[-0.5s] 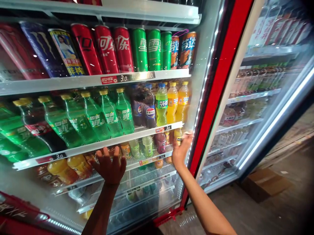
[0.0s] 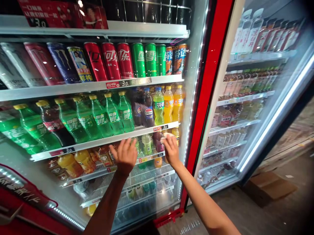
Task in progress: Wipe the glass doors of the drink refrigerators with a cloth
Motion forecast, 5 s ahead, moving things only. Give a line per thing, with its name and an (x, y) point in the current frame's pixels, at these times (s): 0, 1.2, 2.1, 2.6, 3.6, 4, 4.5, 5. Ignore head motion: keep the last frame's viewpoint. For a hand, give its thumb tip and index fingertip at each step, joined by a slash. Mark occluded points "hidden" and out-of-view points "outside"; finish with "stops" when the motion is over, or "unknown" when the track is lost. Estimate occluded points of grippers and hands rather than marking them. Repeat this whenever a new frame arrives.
small white cloth: (167, 136) (185, 136) (169, 129) (156, 126) (122, 135) (112, 141) (59, 162) (29, 169)
left hand: (134, 148)/(135, 140) (157, 142)/(163, 138) (147, 146)/(152, 139) (118, 150)/(121, 142) (79, 158)/(81, 152) (69, 162)/(72, 155) (39, 172)/(41, 163) outside
right hand: (169, 144)/(165, 137) (183, 139)/(184, 130) (169, 136)/(168, 128) (152, 137)/(153, 128) (120, 147)/(117, 137) (110, 152)/(110, 142) (68, 166)/(58, 161) (31, 174)/(18, 170)

